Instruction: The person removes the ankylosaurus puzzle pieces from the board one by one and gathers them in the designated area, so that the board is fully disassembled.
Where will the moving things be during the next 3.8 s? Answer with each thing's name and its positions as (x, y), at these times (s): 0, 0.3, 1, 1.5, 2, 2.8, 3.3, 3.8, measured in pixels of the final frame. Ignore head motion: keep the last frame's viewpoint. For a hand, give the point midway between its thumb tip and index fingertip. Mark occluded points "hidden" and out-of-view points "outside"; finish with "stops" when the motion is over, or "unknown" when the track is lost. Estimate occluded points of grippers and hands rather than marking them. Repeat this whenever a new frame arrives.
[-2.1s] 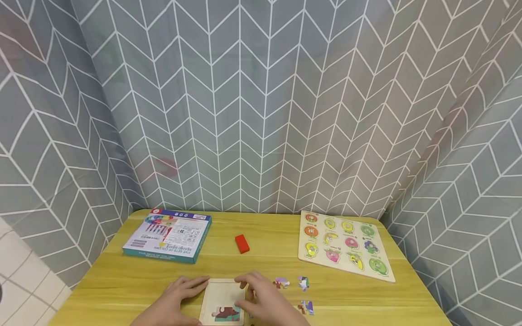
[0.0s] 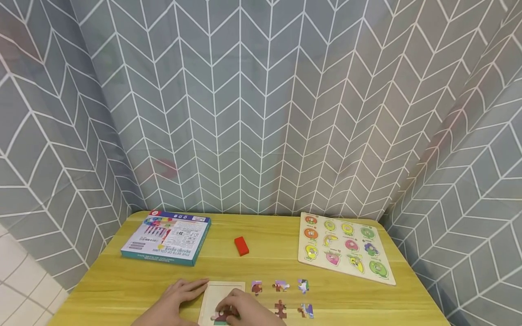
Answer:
mostly brown jigsaw piece with teal edge: (219, 318) (219, 318) (220, 317) (220, 316) (220, 315) (219, 314) (221, 302) (228, 288)
right hand: (217, 319) (216, 316) (216, 318) (213, 320) (215, 318) (214, 316) (215, 307) (221, 291)

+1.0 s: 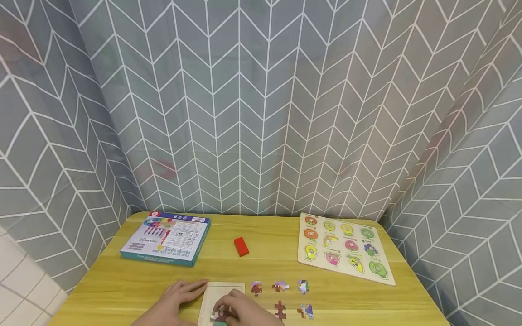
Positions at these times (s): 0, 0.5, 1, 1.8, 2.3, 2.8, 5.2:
mostly brown jigsaw piece with teal edge: (219, 318) (220, 317) (220, 315) (219, 314) (221, 303) (228, 289) hidden
right hand: (216, 319) (213, 321) (215, 319) (214, 317) (215, 308) (221, 292) unknown

